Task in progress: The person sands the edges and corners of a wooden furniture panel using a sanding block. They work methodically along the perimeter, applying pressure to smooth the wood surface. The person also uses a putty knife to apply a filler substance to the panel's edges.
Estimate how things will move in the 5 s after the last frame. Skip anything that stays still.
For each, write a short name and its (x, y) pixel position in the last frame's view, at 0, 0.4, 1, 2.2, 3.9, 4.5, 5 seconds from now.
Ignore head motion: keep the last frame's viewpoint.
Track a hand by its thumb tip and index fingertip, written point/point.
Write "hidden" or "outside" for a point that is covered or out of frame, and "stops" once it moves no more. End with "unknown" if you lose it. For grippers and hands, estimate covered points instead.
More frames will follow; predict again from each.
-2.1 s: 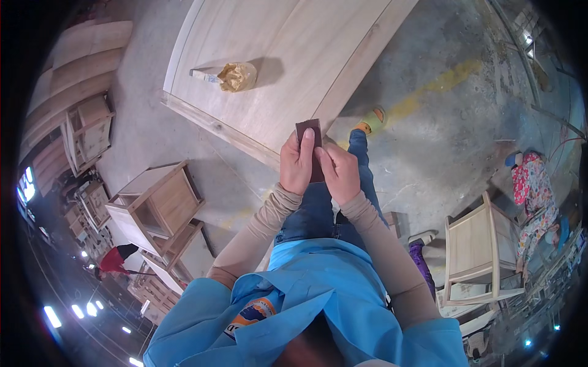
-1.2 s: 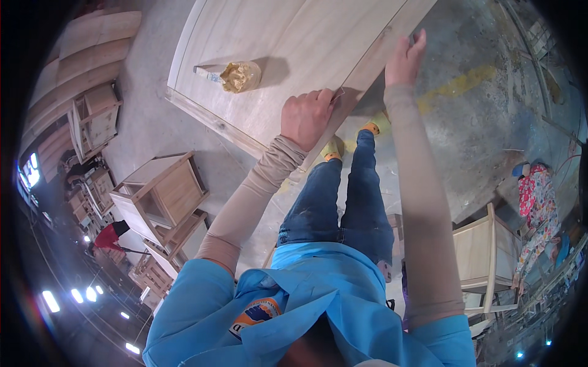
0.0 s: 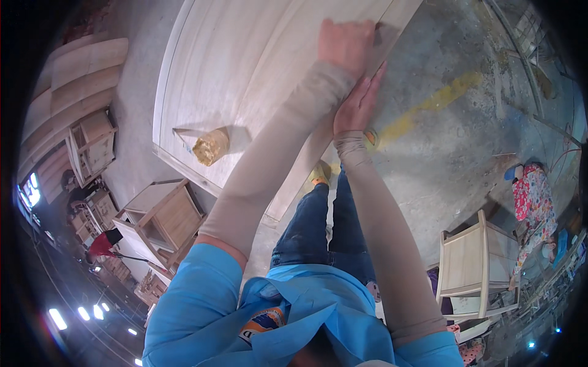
dark brown folded sandpaper: (378, 29) (367, 44) outside hidden (289, 170) (330, 115) (258, 236)
left hand: (370, 35)/(363, 39) (362, 51)/(355, 50) outside outside (286, 180)/(280, 178) (322, 127)/(316, 128) (258, 232)/(254, 235)
right hand: (367, 78)/(386, 64) (367, 78)/(383, 64) (364, 81)/(382, 67) (360, 79)/(380, 63) (379, 62)/(396, 54) (377, 63)/(396, 56) (382, 59)/(398, 51)

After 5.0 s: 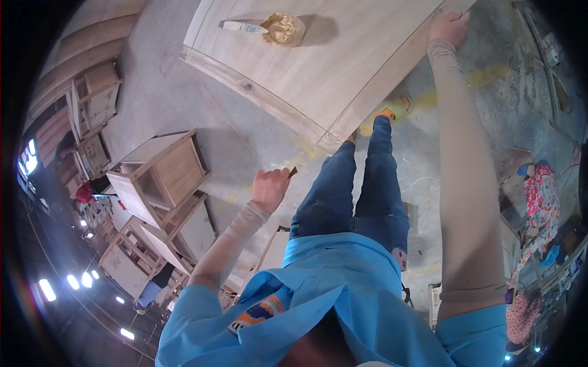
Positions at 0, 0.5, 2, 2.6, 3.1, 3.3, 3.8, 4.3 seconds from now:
dark brown folded sandpaper: (292, 172) (367, 89) (273, 95) (348, 132) (366, 147) (364, 144) (360, 140) (307, 101)
left hand: (294, 168)/(288, 171) (364, 97)/(356, 95) (277, 100)/(273, 95) (337, 128)/(342, 119) (359, 143)/(363, 136) (357, 142)/(363, 133) (348, 136)/(354, 127) (298, 97)/(302, 93)
right hand: (459, 14)/(469, 15) (465, 17)/(471, 17) (334, 160)/(344, 135) (350, 155)/(363, 150) (358, 154)/(373, 147) (357, 153)/(372, 146) (358, 156)/(367, 156) (355, 157)/(365, 153)

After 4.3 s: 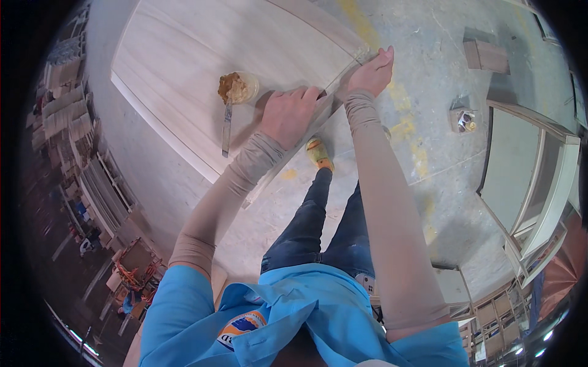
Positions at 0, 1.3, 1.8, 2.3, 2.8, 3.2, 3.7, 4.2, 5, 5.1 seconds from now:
dark brown folded sandpaper: (322, 95) (374, 38) (342, 76) (265, 158) (279, 132) (374, 37) (344, 83) (259, 176) (232, 185) (241, 179)
left hand: (316, 104)/(312, 99) (370, 52)/(359, 45) (335, 83)/(327, 80) (262, 165)/(261, 160) (280, 138)/(272, 136) (370, 47)/(359, 42) (331, 91)/(330, 83) (253, 183)/(253, 177) (234, 190)/(228, 191) (243, 183)/(236, 183)
right hand: (390, 54)/(390, 49) (388, 51)/(386, 47) (390, 51)/(387, 47) (387, 52)/(384, 46) (387, 54)/(385, 48) (386, 54)/(384, 49) (394, 54)/(390, 49) (404, 49)/(394, 44) (269, 209)/(256, 194) (268, 233)/(256, 219)

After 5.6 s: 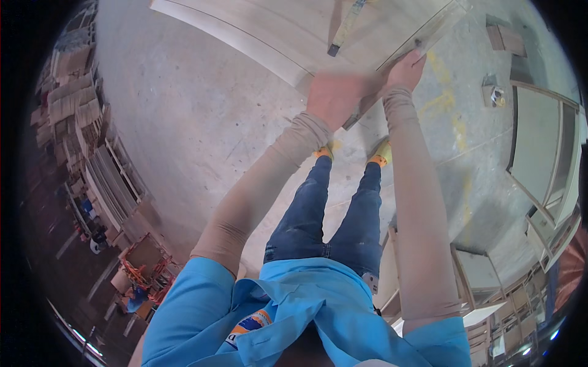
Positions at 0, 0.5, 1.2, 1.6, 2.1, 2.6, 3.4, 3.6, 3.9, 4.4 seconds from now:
dark brown folded sandpaper: (316, 123) (298, 148) (308, 73) (348, 107) (364, 121) (322, 86) (371, 128) (371, 129) (331, 90) (371, 126)
left hand: (358, 90)/(351, 87) (295, 150)/(289, 147) (304, 77)/(298, 69) (338, 107)/(338, 96) (354, 114)/(358, 107) (309, 80)/(313, 78) (362, 127)/(365, 116) (358, 129)/(364, 117) (327, 91)/(333, 84) (362, 125)/(369, 116)
right hand: (416, 50)/(421, 50) (414, 53)/(425, 54) (325, 129)/(362, 117) (354, 133)/(367, 130) (352, 127)/(364, 125) (356, 134)/(366, 134) stops

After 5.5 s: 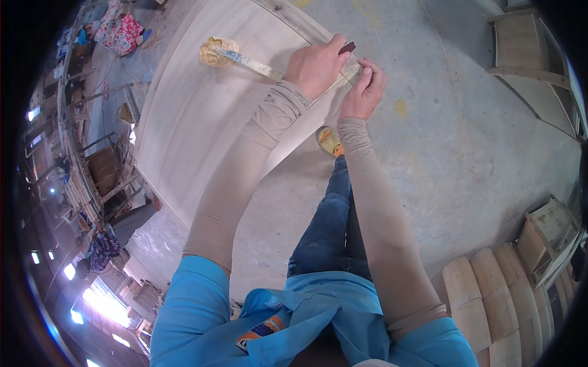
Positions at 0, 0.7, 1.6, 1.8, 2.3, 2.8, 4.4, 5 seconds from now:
dark brown folded sandpaper: (346, 49) (367, 58) (270, 141) (275, 137) (228, 195) (222, 205) (334, 82) (323, 95)
left hand: (347, 57)/(337, 49) (362, 65)/(354, 58) (267, 148)/(262, 145) (270, 146)/(266, 142) (224, 200)/(223, 197) (218, 209)/(218, 207) (329, 90)/(322, 85) (302, 120)/(296, 115)
right hand: (371, 71)/(363, 64) (364, 85)/(378, 74) (370, 82)/(384, 72) (373, 78)/(387, 71) (329, 110)/(362, 107) (306, 149)/(334, 140) (307, 129)/(334, 119) (310, 129)/(336, 119)

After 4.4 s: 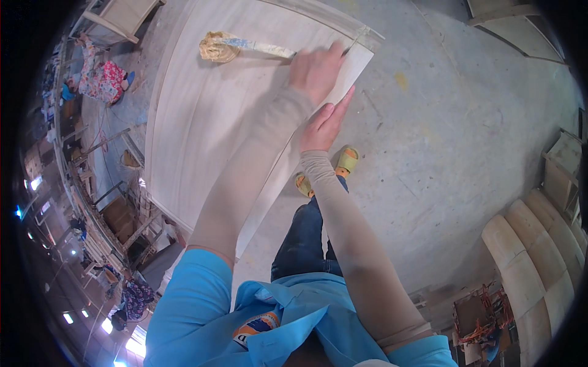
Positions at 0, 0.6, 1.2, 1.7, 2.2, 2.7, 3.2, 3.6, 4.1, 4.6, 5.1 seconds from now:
dark brown folded sandpaper: (345, 52) (339, 66) (332, 80) (358, 50) (337, 62) (299, 147) (284, 156) (317, 104) (326, 83) (280, 161) (261, 194)
left hand: (342, 60)/(335, 57) (324, 96)/(316, 92) (329, 90)/(322, 86) (336, 63)/(332, 60) (331, 80)/(323, 78) (292, 152)/(288, 151) (283, 158)/(278, 159) (312, 113)/(306, 112) (323, 90)/(318, 88) (281, 161)/(278, 159) (262, 194)/(260, 193)

